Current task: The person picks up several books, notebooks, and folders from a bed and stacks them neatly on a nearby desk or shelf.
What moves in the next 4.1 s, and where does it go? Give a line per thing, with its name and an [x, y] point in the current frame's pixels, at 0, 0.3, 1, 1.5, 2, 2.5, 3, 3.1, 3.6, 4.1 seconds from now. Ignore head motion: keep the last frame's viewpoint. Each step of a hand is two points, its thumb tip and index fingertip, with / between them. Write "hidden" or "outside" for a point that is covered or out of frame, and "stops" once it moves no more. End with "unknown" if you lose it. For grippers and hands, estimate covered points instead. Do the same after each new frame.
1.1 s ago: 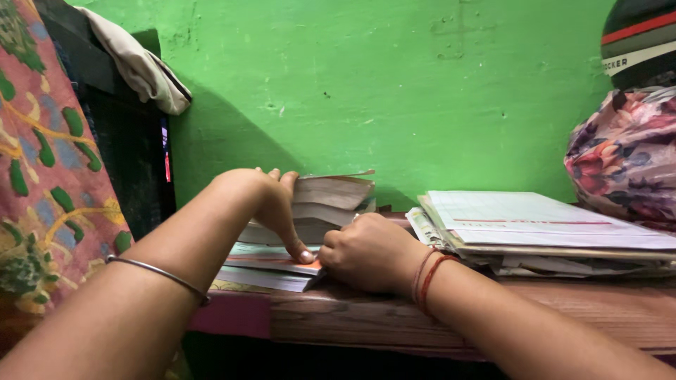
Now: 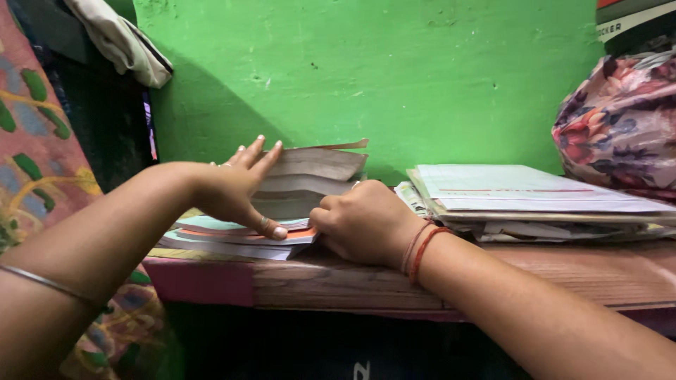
orange notebook: [277, 232] [281, 234] [314, 204] [388, 111] [531, 117] [482, 179] [489, 176] [488, 177] [489, 166] [483, 169]
stack of thick worn books: [301, 179] [305, 182] [323, 158] [302, 165] [309, 171] [292, 171] stops
left hand: [278, 244]/[276, 145] [279, 239]/[288, 171] [296, 221]/[341, 160] [259, 204]/[317, 155] [284, 210]/[310, 153] [412, 185]/[396, 179] [431, 196]/[428, 199] [433, 187]/[429, 195] [454, 128]/[432, 157] [464, 140]/[439, 176]
right hand: [323, 238]/[333, 226] [328, 240]/[333, 229] [335, 236]/[336, 234] [459, 23]/[444, 26] [633, 60]/[603, 50] [597, 163]/[559, 164] [588, 187]/[584, 185] [586, 205]/[578, 177] [556, 229]/[539, 148] [551, 232]/[516, 156]

